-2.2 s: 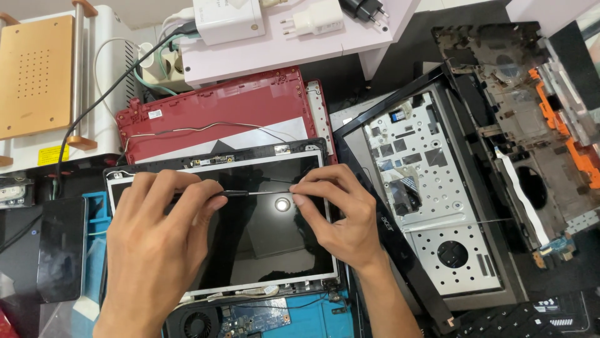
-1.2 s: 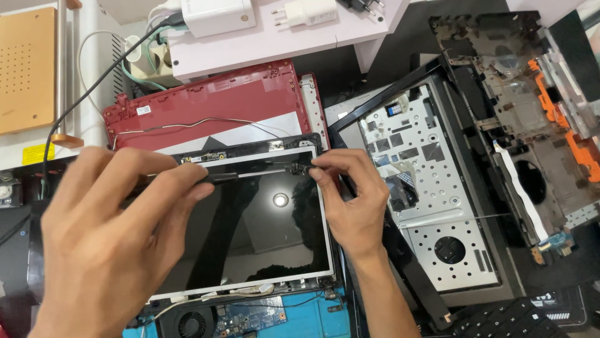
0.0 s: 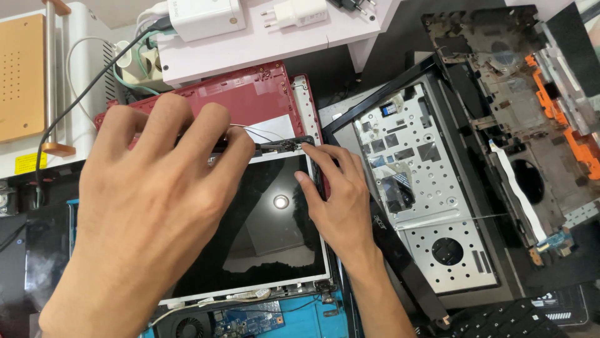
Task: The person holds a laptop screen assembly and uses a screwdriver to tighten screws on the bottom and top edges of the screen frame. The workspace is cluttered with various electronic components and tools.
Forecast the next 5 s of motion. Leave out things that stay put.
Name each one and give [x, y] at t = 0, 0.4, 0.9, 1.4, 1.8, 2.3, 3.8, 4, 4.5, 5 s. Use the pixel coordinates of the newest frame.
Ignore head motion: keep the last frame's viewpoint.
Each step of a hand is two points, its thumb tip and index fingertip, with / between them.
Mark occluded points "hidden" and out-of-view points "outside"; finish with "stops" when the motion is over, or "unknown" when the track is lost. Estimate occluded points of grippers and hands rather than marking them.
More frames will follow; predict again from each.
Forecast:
black-handled precision screwdriver: [221, 146] [222, 144] [223, 146] [269, 149] hidden hidden hidden hidden hidden hidden
left hand: [223, 159]/[224, 134] [225, 159]/[225, 136] [225, 160]/[226, 136] [220, 186]/[227, 143] [251, 189]/[264, 146] [267, 180]/[260, 161] [258, 190]/[260, 154] [263, 194]/[268, 160] [269, 184]/[265, 166] [268, 185]/[267, 173]

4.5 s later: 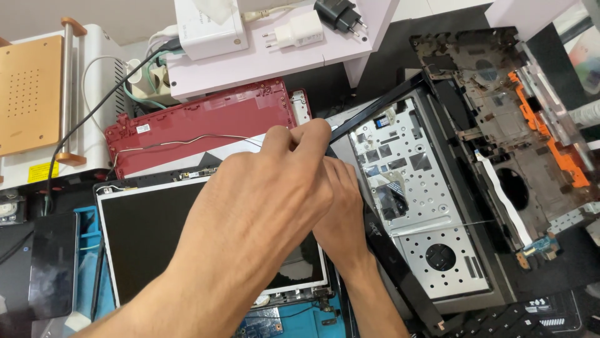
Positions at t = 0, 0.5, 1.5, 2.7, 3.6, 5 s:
black-handled precision screwdriver: hidden hidden [193, 226] [210, 224] [200, 229] [202, 228]
left hand: [270, 188]/[267, 171] [270, 189]/[269, 178] [182, 234]/[176, 220] [201, 233]/[194, 219] [191, 239]/[181, 227] [191, 240]/[182, 227]
right hand: [298, 189]/[305, 160] [299, 188]/[310, 157] [270, 216]/[271, 201] [275, 214]/[268, 206] [272, 215]/[273, 199] [278, 209]/[278, 202]

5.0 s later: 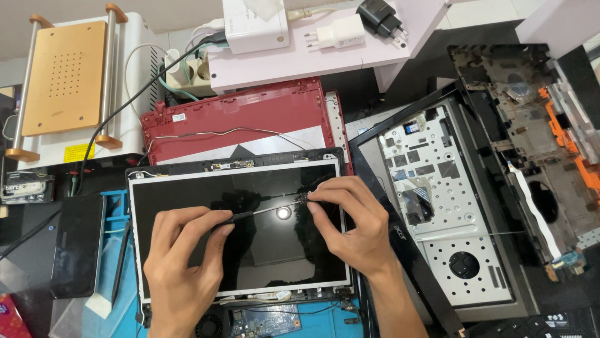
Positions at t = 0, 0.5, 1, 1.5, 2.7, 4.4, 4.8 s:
black-handled precision screwdriver: [240, 216] [222, 222] [227, 220] [249, 264] [285, 321] [321, 317] [321, 321]
left hand: [227, 227]/[223, 213] [209, 229]/[206, 218] [216, 228]/[211, 216] [237, 277]/[233, 261] outside/[270, 321] [304, 327]/[304, 337] outside
right hand: [313, 204]/[315, 196] [328, 188]/[327, 183] [325, 192]/[324, 186] [356, 210]/[359, 177] [349, 283]/[352, 252] [348, 287]/[351, 253] [347, 289]/[352, 250]

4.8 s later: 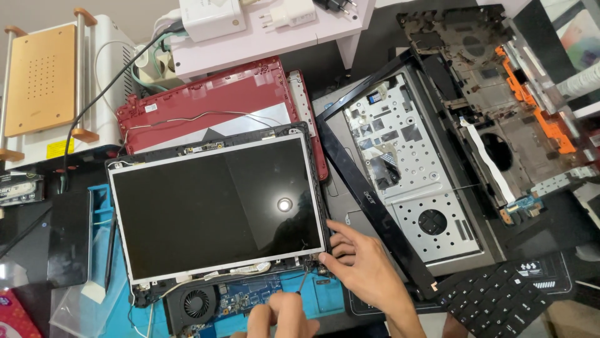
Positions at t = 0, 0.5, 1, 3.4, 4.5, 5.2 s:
black-handled precision screwdriver: [299, 290] [306, 290] [305, 284] [301, 282] [242, 285] [251, 285]
left hand: [295, 309]/[295, 310] [303, 307]/[294, 303] [296, 306]/[300, 306] [280, 307]/[289, 305] [235, 290]/[229, 283] [243, 287]/[241, 284]
right hand: [322, 258]/[327, 223] [323, 258]/[328, 221] [323, 257]/[328, 224] [327, 256]/[327, 226] [322, 250]/[324, 215] [310, 271]/[312, 253]

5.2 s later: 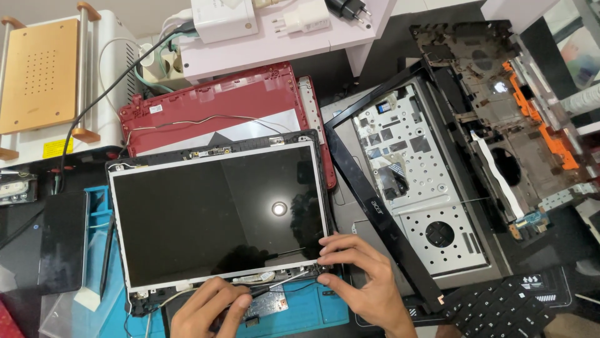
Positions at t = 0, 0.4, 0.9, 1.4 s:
black-handled precision screwdriver: [257, 292] [259, 293] [238, 293] [248, 297]
left hand: [249, 295]/[246, 291] [251, 293]/[249, 292] [230, 295]/[226, 295] [238, 296]/[235, 299]
right hand: [319, 279]/[322, 262] [322, 273]/[321, 266] [334, 256]/[335, 254] [330, 259]/[330, 255]

